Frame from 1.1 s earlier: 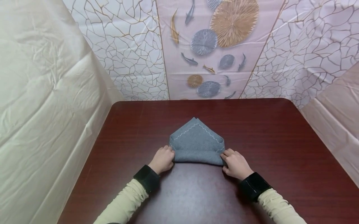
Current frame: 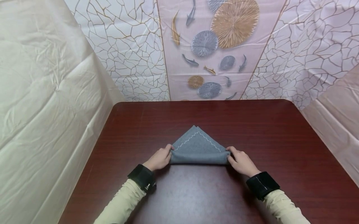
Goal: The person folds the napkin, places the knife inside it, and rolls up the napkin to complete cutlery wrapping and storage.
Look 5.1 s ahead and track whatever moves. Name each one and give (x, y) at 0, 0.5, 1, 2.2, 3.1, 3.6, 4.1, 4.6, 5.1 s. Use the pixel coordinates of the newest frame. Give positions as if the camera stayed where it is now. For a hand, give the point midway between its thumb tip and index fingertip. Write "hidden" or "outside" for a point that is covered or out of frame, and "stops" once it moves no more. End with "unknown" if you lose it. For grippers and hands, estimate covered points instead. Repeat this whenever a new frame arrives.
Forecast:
left hand: (177, 150) (176, 147) (176, 146) (180, 154) (177, 157) (175, 152) (176, 146) (177, 145) (184, 154)
right hand: (230, 152) (228, 147) (228, 147) (224, 154) (227, 163) (226, 158) (227, 151) (226, 150) (219, 156)

